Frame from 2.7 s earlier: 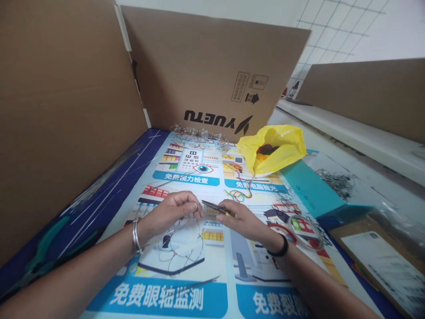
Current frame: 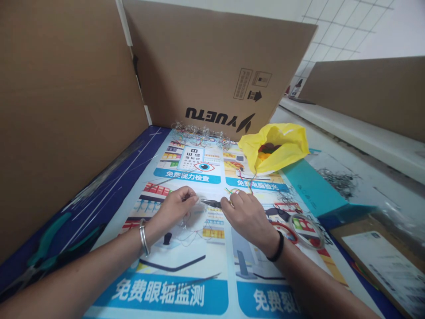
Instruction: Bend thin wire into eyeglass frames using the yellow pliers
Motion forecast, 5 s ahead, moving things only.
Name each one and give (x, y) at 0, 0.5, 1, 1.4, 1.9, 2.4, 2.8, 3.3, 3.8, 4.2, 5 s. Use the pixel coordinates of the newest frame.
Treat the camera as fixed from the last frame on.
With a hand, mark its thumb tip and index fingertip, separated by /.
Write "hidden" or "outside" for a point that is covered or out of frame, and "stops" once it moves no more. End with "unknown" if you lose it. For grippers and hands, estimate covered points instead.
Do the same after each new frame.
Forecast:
yellow-handled pliers: (218, 205) (222, 202) (222, 204) (222, 205) (229, 200) (221, 207) stops
left hand: (200, 197)/(195, 201) (202, 201)/(199, 206) (200, 202)/(198, 207) (201, 203)/(199, 207) (200, 202)/(198, 207) (203, 205)/(199, 209) (204, 204)/(200, 210) (204, 205)/(200, 211) (205, 209)/(200, 214) (205, 210)/(200, 214) (201, 206)/(198, 210)

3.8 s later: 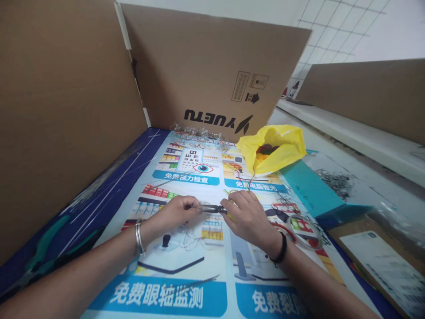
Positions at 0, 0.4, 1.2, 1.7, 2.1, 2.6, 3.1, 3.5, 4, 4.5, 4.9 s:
left hand: (204, 210)/(199, 216) (203, 211)/(199, 216) (199, 208)/(196, 212) (199, 207)/(196, 211) (197, 203)/(193, 209) (198, 203)/(195, 207) (199, 204)/(195, 208) (200, 205)/(196, 210) (199, 212)/(197, 216) (198, 212)/(196, 218) (197, 214)/(196, 221)
right hand: (224, 211)/(223, 206) (224, 210)/(223, 205) (226, 207)/(224, 206) (224, 209)/(223, 207) (226, 210)/(224, 207) (227, 208)/(224, 204) (226, 209)/(223, 205) (226, 211)/(224, 208) (227, 210)/(224, 209) (229, 214)/(224, 211) (227, 214)/(225, 215)

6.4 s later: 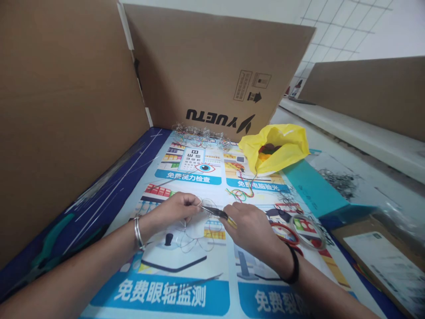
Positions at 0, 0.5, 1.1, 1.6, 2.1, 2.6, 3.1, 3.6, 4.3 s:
yellow-handled pliers: (222, 214) (222, 217) (221, 217) (222, 214) (223, 214) (224, 215) (224, 213) (238, 205) (227, 212)
thin wire eyeglass frame: (193, 232) (190, 238) (191, 238) (193, 234) (196, 235) (196, 236) (197, 235) (199, 225) (200, 223)
left hand: (203, 210)/(198, 214) (201, 218)/(199, 220) (202, 218)/(198, 221) (202, 212)/(199, 215) (203, 214)/(201, 219) (205, 213)/(201, 218) (204, 212)/(202, 218) (204, 203)/(201, 209) (203, 199)/(202, 206)
right hand: (224, 218)/(227, 219) (223, 223)/(227, 220) (229, 217)/(230, 219) (227, 216)/(229, 216) (224, 218)/(224, 213) (229, 215)/(229, 214) (232, 212)/(229, 211) (240, 208)/(239, 200) (233, 213)/(232, 209)

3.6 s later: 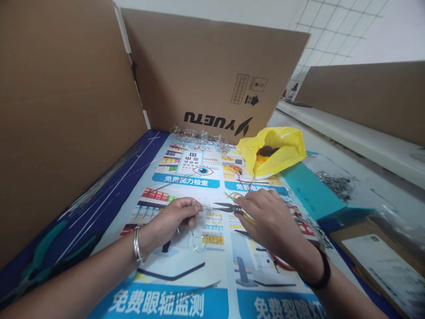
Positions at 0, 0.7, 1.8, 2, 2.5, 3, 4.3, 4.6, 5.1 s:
yellow-handled pliers: (236, 209) (226, 216) (223, 216) (224, 214) (223, 215) stops
thin wire eyeglass frame: (197, 230) (198, 228) (199, 234) (199, 233) (199, 234) (198, 237) (197, 236) (197, 235) (198, 240)
left hand: (202, 207)/(199, 214) (201, 204)/(200, 211) (205, 210)/(199, 220) (204, 209)/(200, 219) (205, 211)/(199, 221) (206, 210)/(199, 221) (204, 211)/(198, 221) (204, 212)/(199, 220) (204, 217)/(198, 225)
right hand: (238, 213)/(237, 205) (231, 217)/(230, 213) (231, 216)/(228, 212) (232, 215)/(229, 213) (231, 215)/(228, 212) (232, 216)/(227, 212) (233, 219)/(231, 219) (232, 219)/(232, 219) (233, 218)/(229, 215)

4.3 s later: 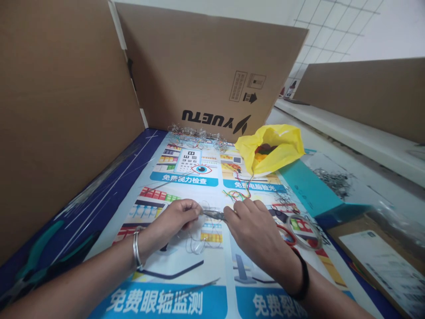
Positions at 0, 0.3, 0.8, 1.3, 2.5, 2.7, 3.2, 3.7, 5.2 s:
yellow-handled pliers: (222, 216) (223, 216) (222, 216) (221, 218) (219, 224) (221, 222) (222, 224) stops
thin wire eyeglass frame: (196, 234) (195, 234) (196, 239) (195, 241) (191, 247) (188, 244) (188, 247) stops
left hand: (203, 210)/(197, 219) (202, 210)/(197, 218) (203, 216)/(196, 223) (205, 215)/(198, 223) (200, 224)/(196, 230) (200, 221)/(194, 227) (199, 229)/(197, 234) stops
right hand: (231, 217)/(230, 217) (231, 216)/(230, 216) (231, 216)/(228, 213) (233, 217)/(230, 217) (231, 222)/(231, 227) (233, 220)/(234, 224) (229, 220)/(229, 221) (228, 222)/(228, 224) (228, 224)/(230, 228)

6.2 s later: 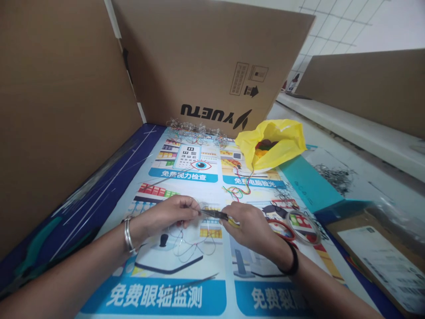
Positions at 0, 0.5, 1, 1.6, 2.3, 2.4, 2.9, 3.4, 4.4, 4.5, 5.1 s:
yellow-handled pliers: (223, 216) (222, 218) (227, 205) (223, 207) (224, 207) (226, 207) (221, 220) (220, 224) (223, 215) stops
thin wire eyeglass frame: (195, 237) (194, 237) (191, 222) (193, 218) (196, 219) (196, 221) (197, 244) (192, 250) (197, 246) stops
left hand: (200, 215)/(199, 218) (201, 215)/(198, 218) (198, 205)/(194, 210) (196, 199)/(191, 206) (199, 203)/(198, 205) (201, 206)/(201, 199) (203, 203)/(201, 214) (203, 223)/(200, 231) (204, 210)/(201, 219) (205, 212)/(200, 220) (202, 213)/(196, 220)
right hand: (224, 220)/(223, 220) (223, 220)/(223, 221) (227, 210)/(225, 207) (233, 208)/(229, 203) (228, 212)/(229, 207) (228, 212)/(230, 208) (225, 222)/(227, 219) (229, 223)/(227, 224) (234, 213)/(231, 214) (234, 214)/(231, 216) (233, 216)/(231, 218)

